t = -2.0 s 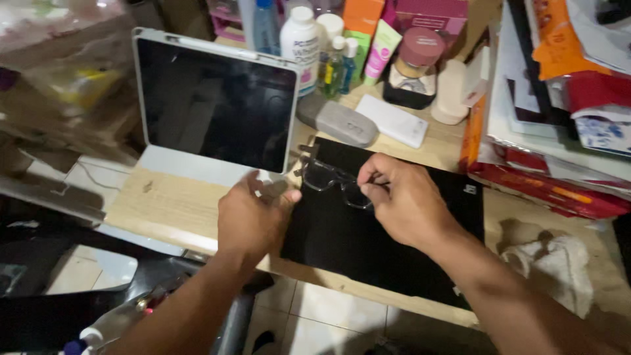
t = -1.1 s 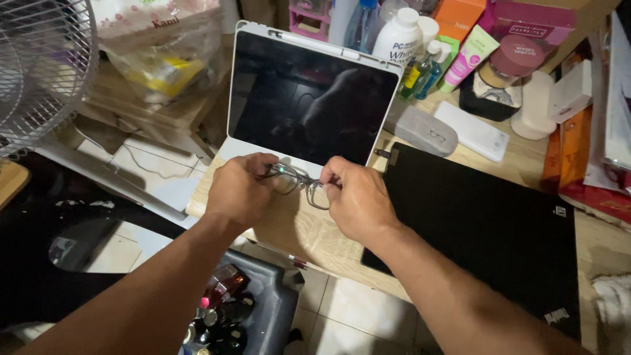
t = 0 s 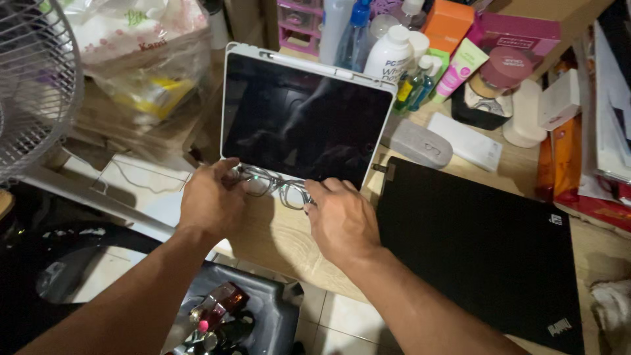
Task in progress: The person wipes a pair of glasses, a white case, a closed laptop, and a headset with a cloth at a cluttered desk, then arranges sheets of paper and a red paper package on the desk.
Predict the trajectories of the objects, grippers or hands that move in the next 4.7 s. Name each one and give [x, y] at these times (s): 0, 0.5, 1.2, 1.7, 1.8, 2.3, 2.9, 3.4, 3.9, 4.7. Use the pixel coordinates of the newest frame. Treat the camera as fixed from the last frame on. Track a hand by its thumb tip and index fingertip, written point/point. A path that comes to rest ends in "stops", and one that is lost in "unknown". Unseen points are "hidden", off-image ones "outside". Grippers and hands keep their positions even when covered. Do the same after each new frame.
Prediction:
grey glasses case: [417, 143] [417, 143] [410, 138] [425, 137] [429, 142] [394, 215] [290, 241] [271, 220] [262, 212] [258, 222]
left hand: [246, 186]/[236, 162] [251, 180]/[230, 168] [247, 216]/[220, 146] [242, 220]/[209, 156] [241, 220]/[208, 156] [240, 234]/[210, 168] [232, 228]/[222, 201] [227, 225]/[221, 190] [221, 216]/[211, 187] [286, 242]/[275, 179]
right hand: [309, 208]/[307, 186] [394, 159]/[413, 142] [411, 157]/[427, 122] [433, 158]/[453, 119] [437, 166]/[459, 124] [409, 241]/[431, 194] [311, 267]/[316, 211] [295, 256]/[312, 225] [297, 246]/[297, 226] [349, 226]/[360, 202]

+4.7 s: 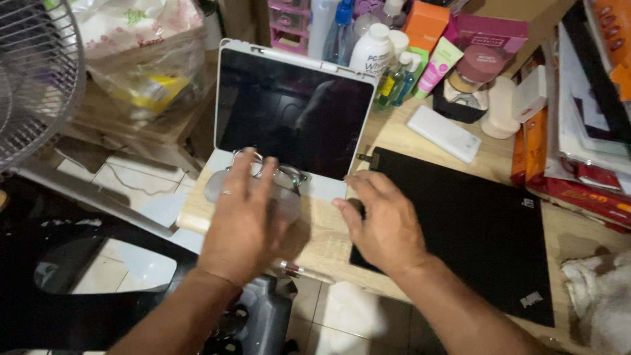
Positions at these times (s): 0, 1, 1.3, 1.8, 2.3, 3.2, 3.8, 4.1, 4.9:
flat white rectangular case: [444, 133] [453, 132] [444, 135] [442, 134] [460, 149] [486, 223] [518, 225] [518, 264] [517, 268]
off-white cloth: [598, 299] [598, 299] [598, 299] [598, 299] [598, 299] [549, 308] [505, 250] [458, 226] [468, 235]
left hand: [280, 219]/[268, 159] [403, 244]/[406, 182] [398, 226]/[407, 179] [403, 220]/[408, 179] [422, 233]/[404, 181] [506, 202]/[475, 202] [503, 176]/[529, 187] [518, 191]/[555, 207] [529, 199]/[529, 230]
right hand: [338, 202]/[348, 180] [451, 160]/[468, 131] [454, 163]/[470, 131] [450, 154]/[465, 134] [473, 157]/[464, 164] [604, 280]/outside outside [571, 227]/[562, 194] [520, 184]/[506, 191]

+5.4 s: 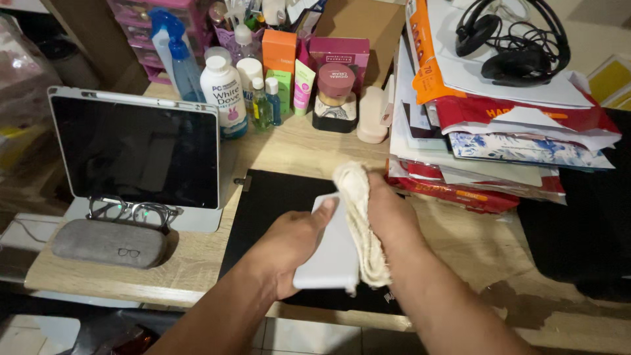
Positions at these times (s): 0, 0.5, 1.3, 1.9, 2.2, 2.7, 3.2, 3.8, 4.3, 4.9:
flat white rectangular case: [329, 247] [328, 238] [325, 222] [321, 207] [318, 209] [314, 164] [331, 157] [322, 159] [316, 208] [331, 255]
off-white cloth: [361, 223] [329, 234] [362, 198] [355, 235] [344, 245] [297, 235] [324, 234] [304, 243] [327, 243] [345, 242]
left hand: [330, 202]/[341, 230] [322, 167]/[353, 181] [325, 166]/[344, 193] [315, 161]/[328, 188] [321, 160]/[340, 177] [311, 148]/[346, 165] [311, 159]/[358, 170] [304, 151]/[350, 164] [308, 164]/[361, 167] [315, 177]/[359, 179]
right hand: [369, 171]/[348, 195] [342, 176]/[338, 195] [356, 143]/[355, 169] [370, 164]/[355, 184] [357, 169]/[335, 198] [310, 230]/[327, 190] [342, 218]/[347, 183] [326, 218]/[322, 171] [336, 192]/[349, 151] [342, 167]/[337, 135]

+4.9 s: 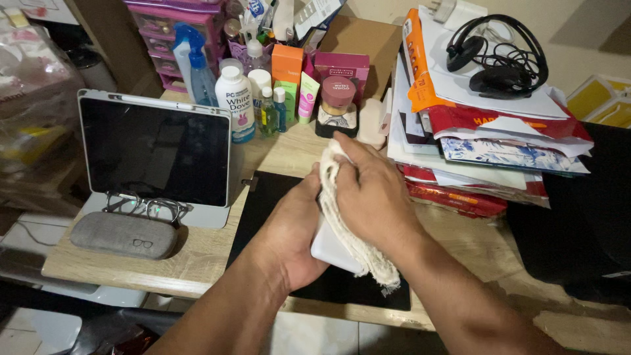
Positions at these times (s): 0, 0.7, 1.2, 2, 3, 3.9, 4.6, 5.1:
flat white rectangular case: [333, 242] [339, 241] [338, 219] [326, 194] [334, 201] [312, 152] [342, 189] [337, 182]
off-white cloth: [347, 225] [368, 216] [371, 224] [356, 233] [367, 210] [368, 233] [407, 196] [376, 192]
left hand: [320, 172]/[359, 174] [341, 168]/[371, 190] [345, 171]/[362, 186] [341, 157]/[353, 173] [341, 164]/[355, 179] [327, 140]/[290, 125] [353, 170]/[343, 176] [343, 154]/[330, 163]
right hand: [345, 163]/[340, 135] [354, 142]/[346, 160] [382, 161]/[380, 152] [366, 165]/[362, 151] [372, 137]/[365, 136] [366, 170]/[355, 164] [395, 140]/[391, 138] [410, 131]/[385, 136]

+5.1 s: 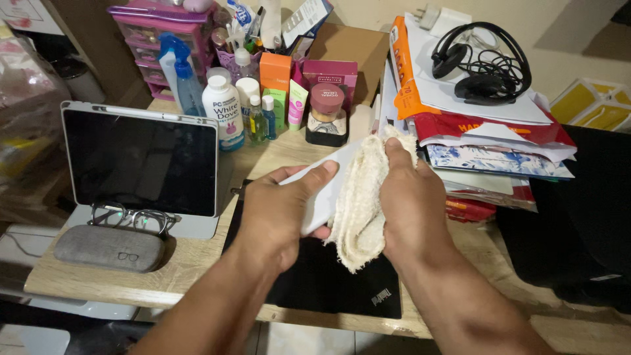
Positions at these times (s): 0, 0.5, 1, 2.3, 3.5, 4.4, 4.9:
flat white rectangular case: [323, 192] [336, 203] [335, 193] [329, 158] [329, 154] [352, 207] [338, 202]
off-white cloth: [363, 202] [364, 216] [362, 226] [328, 245] [336, 247] [421, 216] [403, 199]
left hand: [328, 165]/[317, 173] [333, 177]/[322, 204] [340, 172]/[343, 209] [323, 148]/[333, 177] [315, 149]/[330, 172] [342, 191]/[346, 193] [308, 166]/[336, 185]
right hand: [394, 141]/[371, 145] [387, 152]/[371, 161] [379, 156]/[365, 161] [347, 179]/[349, 182] [345, 182]/[340, 173] [389, 165]/[380, 168] [394, 140]/[385, 143]

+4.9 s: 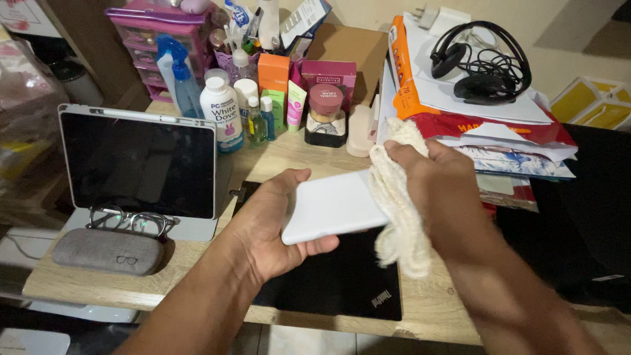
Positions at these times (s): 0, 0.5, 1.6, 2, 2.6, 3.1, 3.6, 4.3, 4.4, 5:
flat white rectangular case: [334, 205] [310, 208] [317, 226] [300, 225] [336, 199] [304, 227] [306, 225] [302, 212] [305, 205] [308, 176]
off-white cloth: [399, 202] [336, 180] [343, 194] [311, 220] [287, 216] [329, 202] [339, 206] [332, 196] [332, 188] [337, 164]
left hand: [304, 170]/[332, 188] [291, 175]/[322, 178] [287, 197]/[308, 204] [282, 196]/[308, 200] [273, 202]/[295, 204] [277, 195]/[298, 208] [275, 195]/[294, 204] [273, 184]/[293, 190] [273, 175]/[292, 179] [278, 141]/[299, 148]
right hand: [390, 143]/[381, 146] [333, 195]/[346, 165] [344, 206]/[348, 185] [313, 233]/[320, 216] [294, 246]/[290, 213] [327, 211]/[334, 188] [337, 202]/[344, 181] [329, 189]/[338, 167] [331, 184]/[340, 163] [334, 152]/[344, 127]

